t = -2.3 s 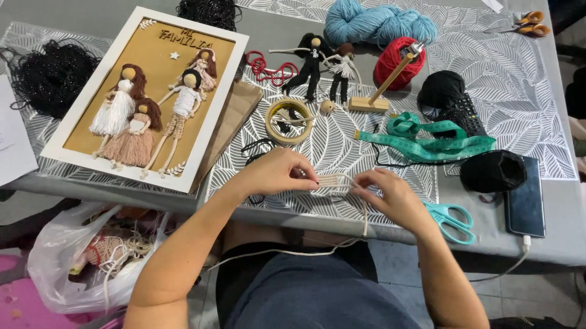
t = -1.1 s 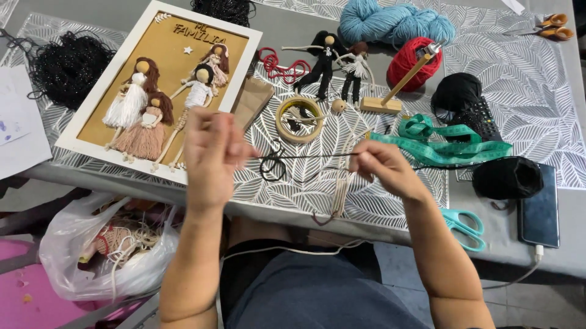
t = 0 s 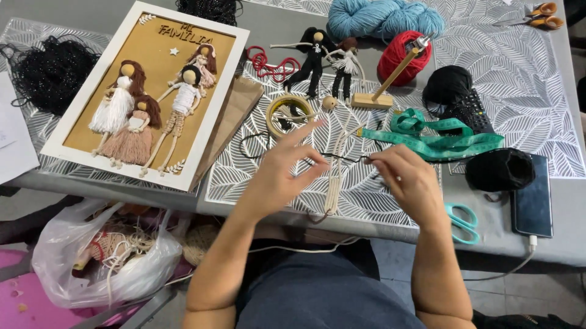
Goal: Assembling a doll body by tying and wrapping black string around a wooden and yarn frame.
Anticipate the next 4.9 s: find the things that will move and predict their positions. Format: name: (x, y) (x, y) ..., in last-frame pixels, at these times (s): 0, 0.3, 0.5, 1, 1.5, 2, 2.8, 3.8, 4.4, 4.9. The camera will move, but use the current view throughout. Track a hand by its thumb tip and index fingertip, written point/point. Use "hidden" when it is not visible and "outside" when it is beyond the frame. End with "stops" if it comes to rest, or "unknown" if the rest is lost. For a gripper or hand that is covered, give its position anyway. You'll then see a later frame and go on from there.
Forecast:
length of black string: (337, 157) (351, 164) (334, 159) (331, 170) (355, 169) (355, 167) (365, 160) (394, 164) (381, 164) (385, 162)
left hand: (330, 165)/(325, 164) (343, 175)/(344, 175) (307, 161)/(306, 161) (318, 180)/(319, 181) (353, 168)/(358, 162) (357, 166)/(361, 159) (363, 171)/(368, 159) (301, 156)/(301, 158) (368, 157)/(368, 154) (373, 141)/(372, 143)
right hand: (374, 159)/(368, 157) (374, 162)/(369, 163) (393, 168)/(390, 174) (450, 176)/(435, 168) (358, 172)/(364, 168) (349, 173)/(353, 169) (365, 159)/(372, 157) (507, 175)/(513, 177) (357, 167)/(355, 131) (376, 155)/(371, 147)

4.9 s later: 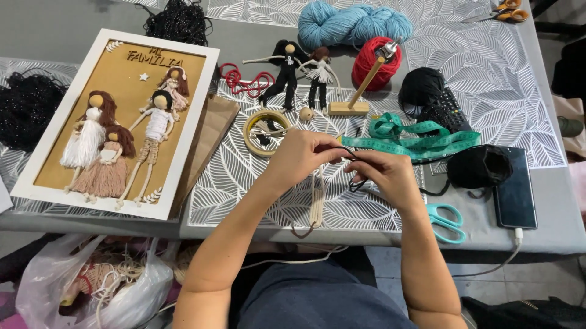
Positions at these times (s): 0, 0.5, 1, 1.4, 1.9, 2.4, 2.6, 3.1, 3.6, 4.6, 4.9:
length of black string: (357, 174) (368, 166) (368, 158) (356, 160) (351, 164) (346, 177) (345, 177) (344, 175) (340, 175) (346, 170) (344, 171)
left hand: (346, 152)/(345, 153) (349, 123)/(345, 127) (350, 142)/(344, 138) (348, 140)/(339, 132) (344, 136)/(344, 133) (339, 120)/(337, 119) (336, 121)/(335, 121) (329, 144)/(327, 142) (334, 147)/(336, 149) (334, 164)/(335, 153) (330, 156)/(336, 158)
right hand: (352, 164)/(347, 156) (378, 140)/(376, 136) (378, 126)/(377, 123) (355, 138)/(354, 135) (345, 143)/(342, 140) (346, 171)/(343, 168) (347, 170)/(343, 167) (346, 163)/(341, 161) (339, 173)/(334, 170) (350, 154)/(345, 150) (346, 160)/(343, 156)

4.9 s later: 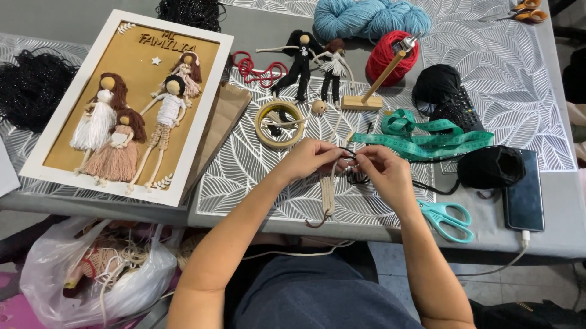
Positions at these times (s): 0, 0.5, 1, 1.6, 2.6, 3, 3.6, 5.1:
left hand: (342, 152)/(348, 155) (346, 168)/(347, 153) (345, 164)/(344, 151) (344, 153)/(345, 151) (343, 155)/(343, 150) (344, 156)/(343, 147) (348, 160)/(340, 151) (336, 162)/(331, 163)
right hand: (358, 157)/(356, 152) (347, 155)/(347, 151) (345, 156)/(346, 152) (347, 152)/(344, 146) (346, 167)/(346, 154) (342, 164)/(344, 152) (345, 160)/(351, 151) (341, 161)/(352, 150)

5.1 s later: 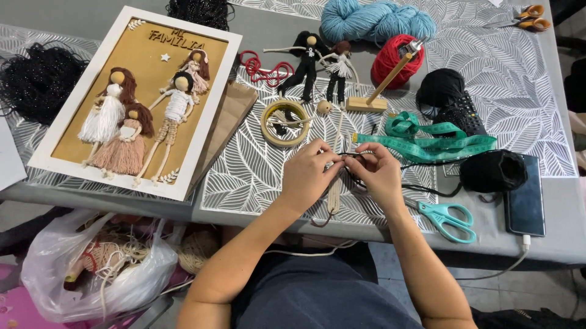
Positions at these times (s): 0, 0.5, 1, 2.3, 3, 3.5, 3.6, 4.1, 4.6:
length of black string: (352, 162) (346, 161) (338, 165) (351, 157) (349, 155) (343, 154) stops
left hand: (341, 162)/(337, 163) (332, 148)/(330, 165) (254, 151)/(242, 137) (346, 144)/(347, 153) (350, 146)/(348, 139) (332, 155)/(330, 155) (329, 152)/(328, 154) (325, 154)/(324, 156) (318, 157)/(318, 159)
right hand: (346, 162)/(358, 151) (351, 161)/(359, 148) (349, 161)/(356, 146) (398, 170)/(401, 142) (338, 161)/(342, 149) (343, 158)/(342, 152) (342, 160)/(342, 153) (344, 161)/(345, 151) (352, 159)/(349, 150)

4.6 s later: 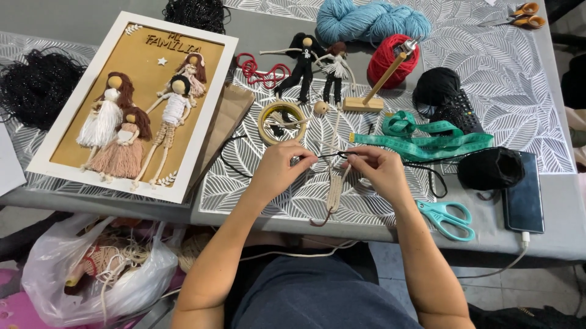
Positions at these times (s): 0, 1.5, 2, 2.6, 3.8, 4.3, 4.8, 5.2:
left hand: (315, 157)/(315, 159) (332, 157)/(330, 153) (339, 156)/(334, 153) (338, 157)/(337, 158) (331, 164)/(339, 155) (335, 165)/(340, 155) (332, 159)/(335, 153) (327, 164)/(336, 152)
right hand: (348, 159)/(345, 150) (357, 158)/(359, 152) (352, 157)/(355, 154) (349, 154)/(351, 150) (360, 152)/(361, 148) (343, 162)/(343, 155) (341, 161)/(342, 153) (343, 163)/(344, 147)

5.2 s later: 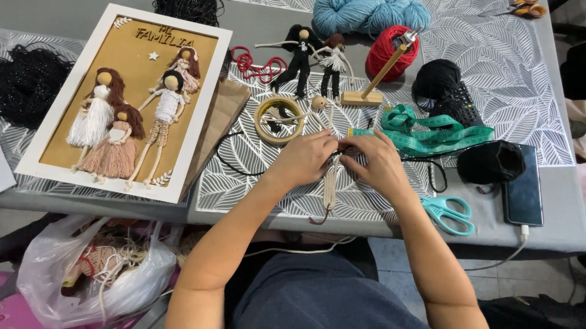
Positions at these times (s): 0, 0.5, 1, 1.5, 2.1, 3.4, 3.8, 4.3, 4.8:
left hand: (324, 160)/(333, 148) (332, 152)/(337, 146) (334, 149)/(337, 145) (340, 151)/(337, 146) (336, 153)/(335, 146) (337, 157)/(337, 145) (344, 156)/(339, 145) (342, 152)/(340, 149) (340, 153)/(340, 148)
right hand: (341, 159)/(342, 143) (347, 156)/(343, 147) (347, 150)/(342, 142) (345, 157)/(343, 141) (343, 160)/(339, 142) (348, 158)/(345, 140) (348, 154)/(345, 144) (358, 156)/(356, 151) (348, 154)/(348, 148)

